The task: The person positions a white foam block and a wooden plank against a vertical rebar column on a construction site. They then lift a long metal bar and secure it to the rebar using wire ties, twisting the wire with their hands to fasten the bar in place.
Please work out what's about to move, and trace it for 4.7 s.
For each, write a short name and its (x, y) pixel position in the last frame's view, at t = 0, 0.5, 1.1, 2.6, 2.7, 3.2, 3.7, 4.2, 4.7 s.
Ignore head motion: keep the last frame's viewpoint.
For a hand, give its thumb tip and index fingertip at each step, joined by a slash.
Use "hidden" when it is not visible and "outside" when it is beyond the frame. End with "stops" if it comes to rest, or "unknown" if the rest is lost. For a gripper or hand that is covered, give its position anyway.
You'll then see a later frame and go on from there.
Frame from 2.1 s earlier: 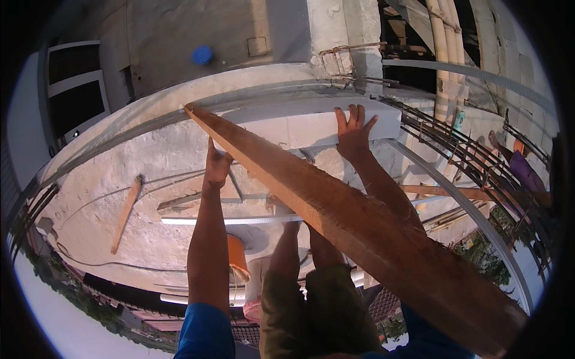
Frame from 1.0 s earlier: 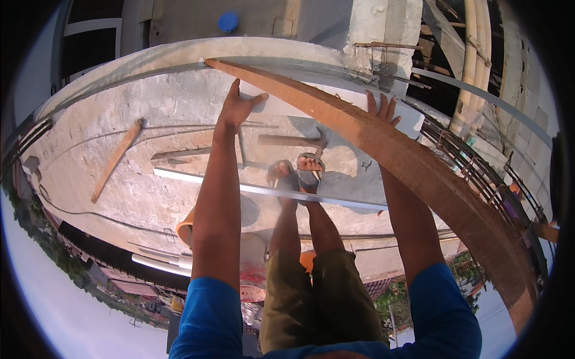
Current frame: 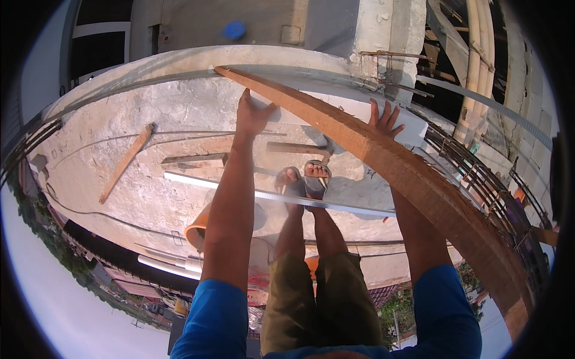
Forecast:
white foam block: (310, 112) (307, 115) (304, 122) (329, 109) (327, 110) (335, 113) stops
left hand: (278, 104)/(260, 88) (286, 105)/(253, 86) (271, 107)/(240, 92) (281, 105)/(244, 93) (279, 105)/(246, 91) (264, 123)/(230, 111) (280, 282)/(281, 268) (271, 282)/(276, 268) (241, 306)/(251, 298)
right hand: (364, 125)/(374, 98) (336, 133)/(351, 107) (327, 119)/(338, 89) (357, 138)/(369, 104) (353, 138)/(370, 104) (324, 215)/(331, 198) (337, 271)/(342, 260) (325, 291)/(334, 274) (346, 304)/(351, 292)

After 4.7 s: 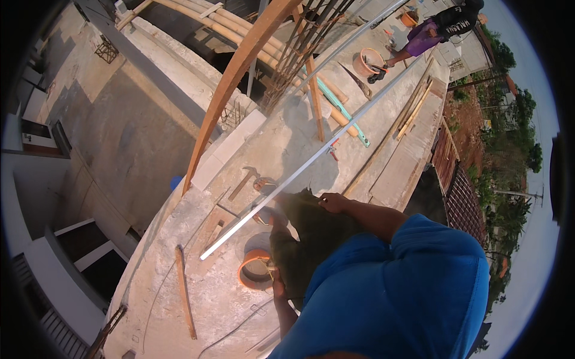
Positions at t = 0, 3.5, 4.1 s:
thick reddish wooden plank: (235, 72) (291, 79) (315, 31)
left hand: (275, 268)/(283, 263) (237, 110)/(225, 106) (235, 114)/(224, 110)

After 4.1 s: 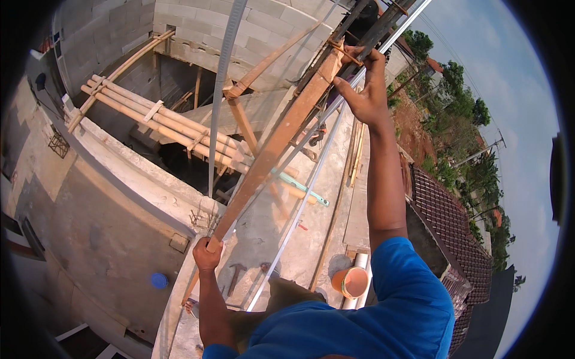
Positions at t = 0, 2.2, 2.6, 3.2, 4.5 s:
thick reddish wooden plank: (268, 157) (222, 218) stops
long metal bar: (226, 49) (226, 49) (226, 49) hidden (282, 182)
left hand: (222, 244)/(211, 241) (218, 343)/(216, 343) (223, 355)/(223, 355) (214, 340)/(214, 339) (226, 304)/(218, 299)

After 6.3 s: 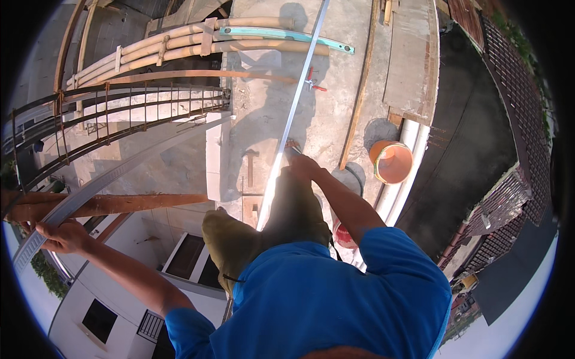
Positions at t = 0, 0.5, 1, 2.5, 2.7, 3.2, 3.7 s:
long metal bar: (76, 199) (78, 202) (52, 181) (100, 228) (97, 240) (99, 243) (71, 210)
left hand: (39, 226)/(28, 220) (42, 221)/(33, 217) (46, 212)/(43, 201) (59, 225)/(60, 215) (58, 223)/(56, 213) (61, 215)/(56, 218) (58, 209)/(46, 212)
right hand: (290, 167)/(291, 159) (341, 132)/(344, 124) (276, 108)/(273, 98) (319, 72)/(317, 67) (279, 60)/(277, 56) (203, 96)/(199, 94) (32, 230)/(25, 215)

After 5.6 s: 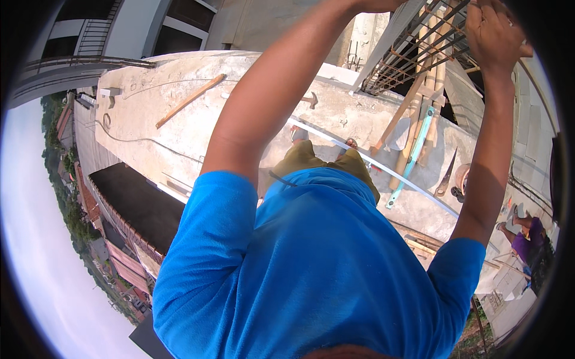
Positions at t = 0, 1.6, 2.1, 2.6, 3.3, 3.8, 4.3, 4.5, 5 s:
long metal bar: (395, 27) outside outside hidden hidden hidden hidden hidden outside
left hand: outside outside outside outside (420, 2)/outside outside (419, 0)/outside (420, 1)/outside (420, 6)/outside

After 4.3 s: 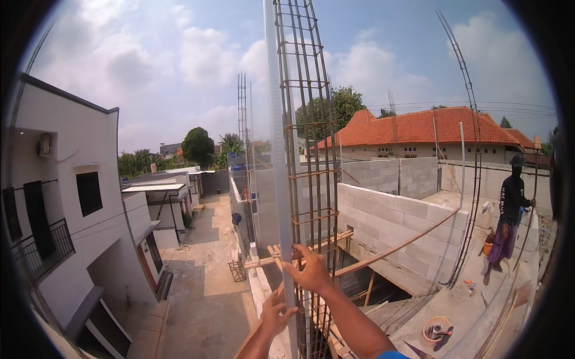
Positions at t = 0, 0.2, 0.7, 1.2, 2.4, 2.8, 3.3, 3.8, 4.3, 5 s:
long metal bar: (283, 206) (289, 258) (291, 308) (284, 310) (266, 307) (276, 308) (284, 303) (297, 336) (293, 338) (294, 311)
thin brown wooden stick: (535, 184) (535, 184) (535, 184) (535, 184) hidden (463, 336) (445, 334) (404, 338) (355, 338) (337, 330)
left hand: (296, 308)/(293, 304) (297, 309)/(293, 304) (297, 312)/(294, 308) (288, 309)/(284, 308) (270, 312)/(267, 305) (280, 309)/(279, 306) (290, 308)/(288, 304) (300, 306)/(299, 302) (298, 306)/(299, 305) (297, 308)/(293, 304)
right hand: (287, 264)/(296, 245) (304, 273)/(313, 256) outside outside unknown

